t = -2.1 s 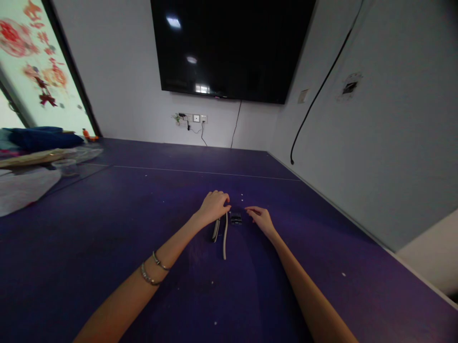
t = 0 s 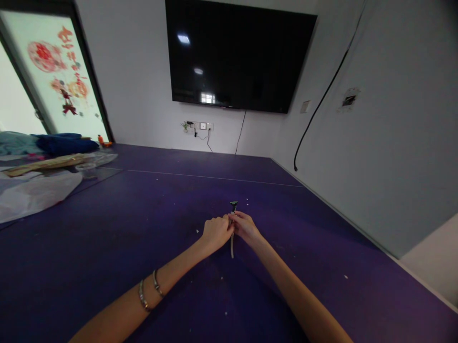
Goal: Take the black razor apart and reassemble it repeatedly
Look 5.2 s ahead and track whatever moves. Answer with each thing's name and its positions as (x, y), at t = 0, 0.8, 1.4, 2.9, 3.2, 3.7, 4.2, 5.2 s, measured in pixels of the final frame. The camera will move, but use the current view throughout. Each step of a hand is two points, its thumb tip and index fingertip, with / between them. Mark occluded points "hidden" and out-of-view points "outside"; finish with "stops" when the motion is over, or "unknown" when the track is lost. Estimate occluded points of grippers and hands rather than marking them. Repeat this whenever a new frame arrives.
black razor with grey grip: (233, 212) (301, 232) (301, 233) stops
long curved grey razor handle: (232, 241) (233, 233) (232, 229) (322, 244) (318, 243) (320, 248) stops
dark razor blade cartridges: (242, 221) (242, 221) (242, 221) (242, 221) (242, 221) (245, 219) (281, 247) (322, 238)
left hand: (232, 223)/(226, 223) (237, 237)/(229, 239) (231, 233)/(227, 237) (241, 227)/(240, 212) (239, 225)/(240, 212) (244, 224)/(244, 214) (279, 257)/(280, 239) (243, 237)/(245, 226)
right hand: (229, 215)/(232, 214) (301, 232)/(300, 234) (302, 235)/(302, 239) (312, 235)/(310, 238) (305, 232)/(308, 240) (308, 229)/(306, 231) (286, 265)/(276, 238) (331, 243)/(313, 228)

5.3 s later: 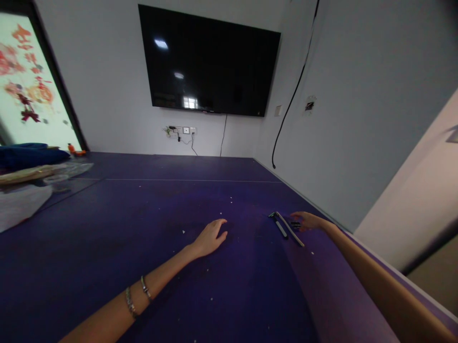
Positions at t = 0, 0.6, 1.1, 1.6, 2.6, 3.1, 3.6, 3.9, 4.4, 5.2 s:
black razor with grey grip: (279, 226) (279, 226) (279, 226) (279, 226) (279, 226) (279, 226) (279, 226) (279, 226) (279, 225) (263, 213)
left hand: (226, 233)/(228, 223) (223, 236)/(226, 227) (219, 235)/(221, 227) (197, 220)/(197, 214) (197, 220)/(195, 213) (196, 220)/(195, 214) (195, 220)/(195, 214) (195, 219)/(196, 213) (195, 219)/(195, 213) (205, 213)/(207, 213)
right hand: (303, 229)/(289, 217) (301, 229)/(286, 216) (300, 228)/(286, 214) (269, 214)/(263, 204) (237, 223)/(234, 218) (237, 223)/(234, 218) (237, 223)/(234, 218) (251, 214)/(250, 208) (282, 225)/(283, 227) (266, 216)/(264, 216)

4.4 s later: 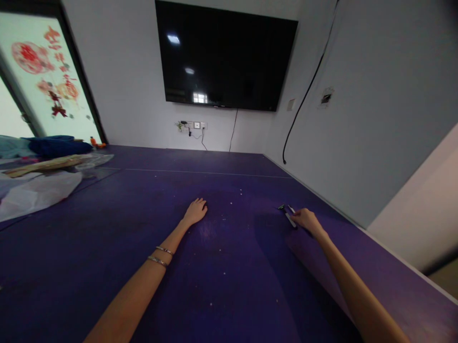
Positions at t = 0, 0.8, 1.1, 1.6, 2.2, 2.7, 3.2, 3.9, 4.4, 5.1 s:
black razor with grey grip: (288, 216) (273, 203) (244, 197) (232, 201) (216, 213) (216, 211) (216, 212) (218, 211) stops
long curved grey razor handle: (293, 212) (293, 212) (293, 212) (293, 212) (293, 212) (293, 212) (302, 219) (246, 208) (230, 212) (230, 216)
left hand: (206, 207)/(206, 202) (216, 202)/(218, 202) (238, 197)/(240, 205) (236, 200)/(235, 211) (218, 207)/(216, 209) (222, 208)/(216, 212) (220, 212)/(214, 215) (221, 212)/(216, 215) (223, 213)/(219, 216) (217, 205)/(214, 211)
right hand: (291, 217)/(292, 219) (275, 207)/(274, 207) (249, 202)/(247, 204) (236, 209)/(236, 210) (288, 215)/(286, 219) (304, 221)/(307, 224) (303, 225)/(313, 231) (247, 217)/(250, 223) (230, 217)/(233, 221) (239, 211)/(243, 215)

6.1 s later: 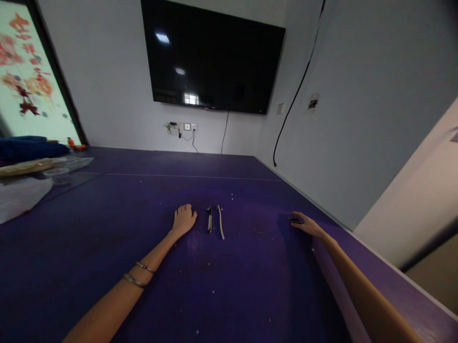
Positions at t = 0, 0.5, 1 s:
dark razor blade cartridges: (296, 220) (272, 213) (229, 216)
right hand: (293, 223)/(291, 213) (268, 216)/(270, 207) (227, 221)/(227, 208)

